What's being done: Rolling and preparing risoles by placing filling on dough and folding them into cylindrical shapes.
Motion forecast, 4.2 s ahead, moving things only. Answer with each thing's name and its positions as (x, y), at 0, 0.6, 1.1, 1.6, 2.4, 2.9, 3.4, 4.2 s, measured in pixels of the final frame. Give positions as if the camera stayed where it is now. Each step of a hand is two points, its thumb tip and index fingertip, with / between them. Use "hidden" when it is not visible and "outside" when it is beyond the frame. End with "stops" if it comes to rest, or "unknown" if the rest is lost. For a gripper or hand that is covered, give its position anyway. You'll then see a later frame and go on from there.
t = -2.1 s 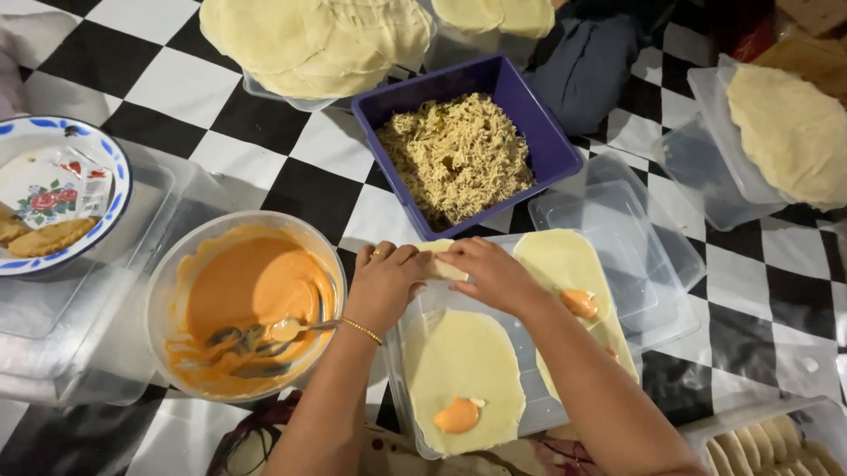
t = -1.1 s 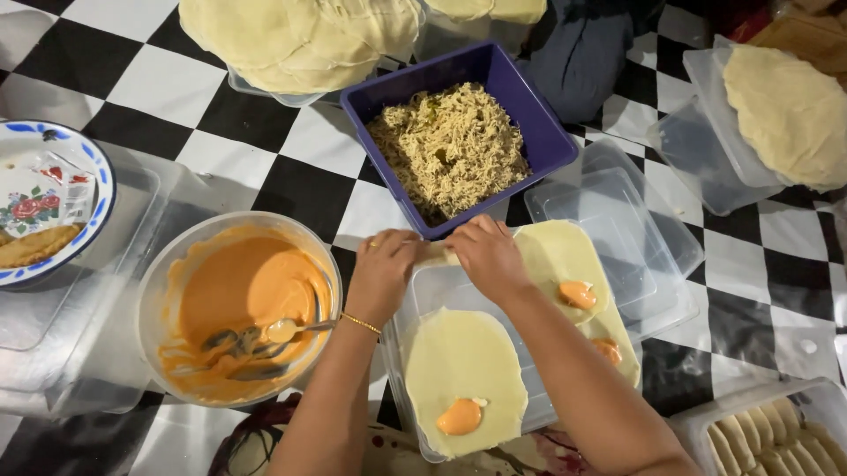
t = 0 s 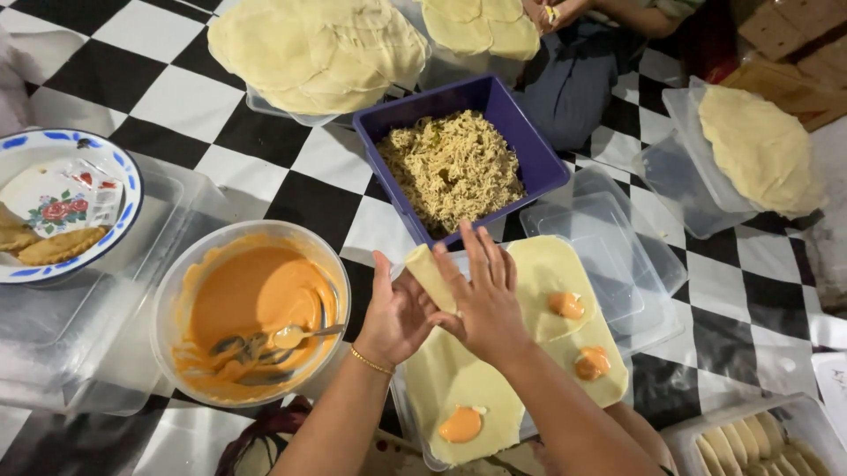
pale yellow risole wrapper with filling: (433, 278) (472, 383) (728, 453) (715, 446) (713, 458) stops
pale yellow risole wrapper with filling: (462, 394) (462, 394) (462, 394) (462, 394) (462, 394) (430, 385) (425, 377) (430, 375)
left hand: (375, 256)/(441, 255) (391, 327)/(488, 358) (443, 446)/(468, 439) (346, 405)/(362, 381) (382, 397)/(375, 386) (409, 443)/(403, 438) (394, 418)/(388, 416) (377, 406)/(369, 409)
right hand: (424, 326)/(436, 244) (495, 412)/(471, 372) (702, 449)/(701, 434) (702, 454)/(710, 450) (522, 419)/(528, 392) (458, 414)/(458, 409) (437, 414)/(429, 409) (496, 383)/(499, 382)

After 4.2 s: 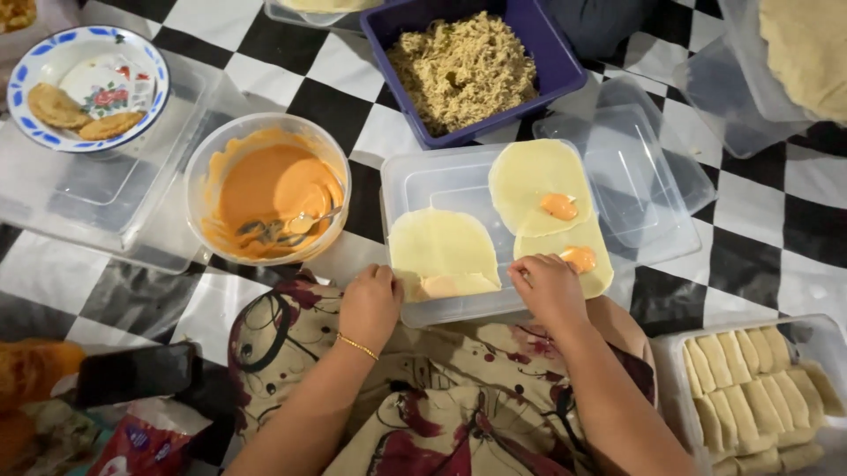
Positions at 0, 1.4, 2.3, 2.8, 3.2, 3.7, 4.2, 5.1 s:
pale yellow risole wrapper with filling: (443, 255) (430, 245) (429, 247) (439, 249) (434, 249) (436, 248) (439, 247) (441, 237)
left hand: (395, 283)/(388, 285) (423, 276)/(412, 276) (434, 302)/(436, 275) (421, 284)/(435, 269) (425, 295)/(421, 290) (426, 291)/(432, 277) (432, 289)/(431, 275) (424, 262)/(419, 247)
right hand: (509, 272)/(512, 272) (447, 273)/(446, 269) (428, 237)/(430, 238) (466, 257)/(465, 253) (425, 235)/(432, 239) (438, 239)/(440, 237) (447, 290)/(452, 277) (464, 260)/(458, 245)

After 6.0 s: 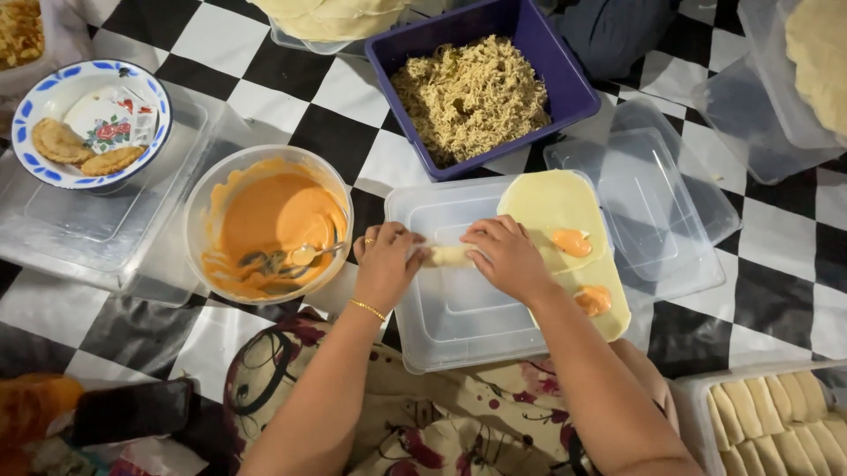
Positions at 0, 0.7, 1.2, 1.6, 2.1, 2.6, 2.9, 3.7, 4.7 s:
pale yellow risole wrapper with filling: (447, 255) (456, 284) (469, 361) (556, 377) (823, 424) (773, 391) (783, 416) (807, 425) (807, 425)
pale yellow risole wrapper with filling: (555, 218) (555, 218) (555, 218) (555, 218) (555, 218) (555, 218) (555, 218) (513, 258) (514, 243)
large translucent plastic lid: (502, 270) (502, 270) (502, 270) (502, 270) (454, 250) (431, 252) (450, 274) (441, 281) (441, 281)
left hand: (424, 258)/(420, 246) (446, 298)/(463, 274) (383, 311)/(474, 303) (500, 422)/(529, 342) (446, 359)/(461, 324) (402, 343)/(416, 314) (381, 346)/(401, 325) (492, 314)/(488, 306) (486, 264)/(481, 258)
right hand: (467, 255)/(466, 247) (451, 273)/(456, 249) (474, 454)/(473, 332) (545, 382)/(538, 330) (769, 420)/(786, 434) (757, 402)/(773, 384) (770, 423)/(789, 414) (554, 317)/(560, 317) (514, 288)/(508, 283)

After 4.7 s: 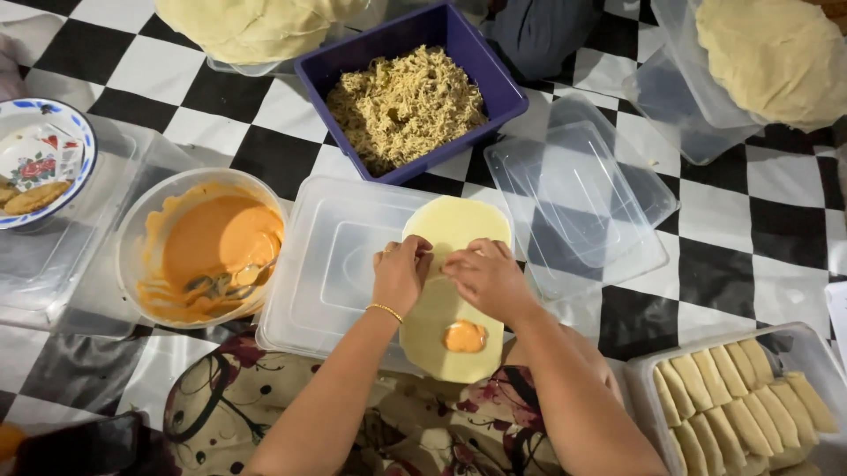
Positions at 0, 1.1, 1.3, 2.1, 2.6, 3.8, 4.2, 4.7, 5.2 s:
left hand: (431, 258)/(426, 252) (423, 275)/(422, 270) (454, 280)/(456, 268) (448, 273)/(443, 270) (456, 279)/(453, 276) (452, 274)/(448, 251) (460, 285)/(460, 259) (457, 265)/(451, 247) (455, 257)/(453, 239)
right hand: (455, 276)/(448, 272) (511, 268)/(509, 263) (493, 267)/(491, 263) (453, 244)/(462, 247) (470, 246)/(478, 249) (473, 239)/(479, 240) (472, 280)/(477, 258) (482, 275)/(482, 253) (485, 254)/(480, 237)

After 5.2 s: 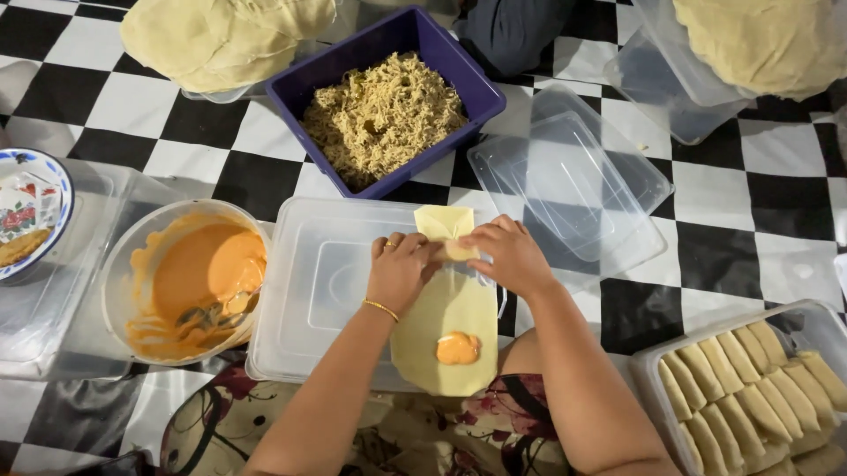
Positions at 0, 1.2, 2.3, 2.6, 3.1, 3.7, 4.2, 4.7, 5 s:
pale yellow risole wrapper with filling: (450, 239) (450, 230) (456, 235) (448, 309) (483, 414) (766, 362) (760, 343) (745, 356) (769, 371)
left hand: (441, 266)/(437, 249) (438, 249)/(433, 235) (439, 224)/(461, 221) (381, 256)/(467, 265) (381, 324)/(487, 334) (517, 452)/(532, 443) (451, 409)/(470, 404) (409, 388)/(416, 381) (434, 409)/(429, 390)
right hand: (470, 261)/(463, 244) (470, 251)/(466, 233) (464, 221)/(463, 198) (466, 334)/(463, 248) (466, 470)/(479, 367) (727, 372)/(747, 378) (751, 354)/(761, 338) (728, 348)/(743, 328) (551, 375)/(552, 351)

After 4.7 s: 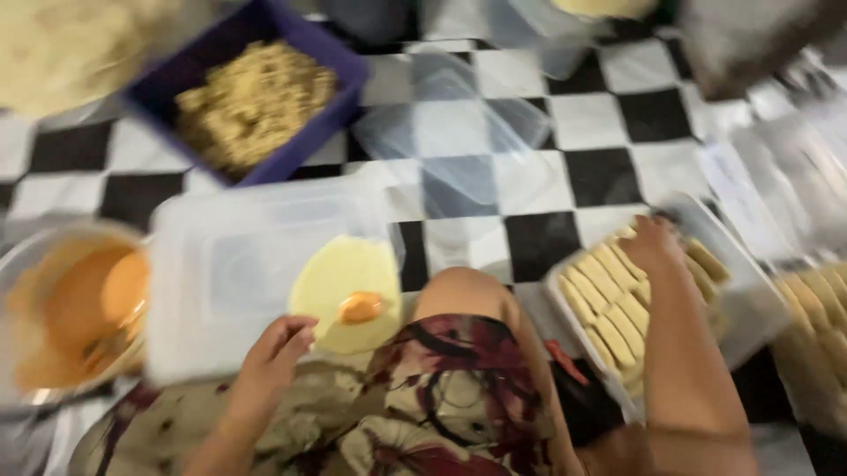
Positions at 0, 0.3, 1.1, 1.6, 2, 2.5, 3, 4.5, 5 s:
pale yellow risole wrapper with filling: (347, 295) (347, 287) (354, 277) (352, 272) (346, 280) (346, 281) (370, 263) (362, 266) (358, 269)
left hand: (307, 334)/(317, 327) (348, 351)/(339, 335) (342, 296)/(336, 296) (341, 302)/(345, 292) (326, 309)/(324, 300) (320, 334)/(318, 327) (383, 333)/(373, 300) (374, 305)/(367, 284) (387, 329)/(368, 283)
right hand: (621, 241)/(631, 221) (437, 290)/(437, 269) (392, 287)/(392, 282) (366, 316)/(359, 291) (364, 322)/(349, 299) (402, 266)/(389, 250) (419, 267)/(428, 276) (386, 259)/(395, 256) (381, 261)/(382, 253)

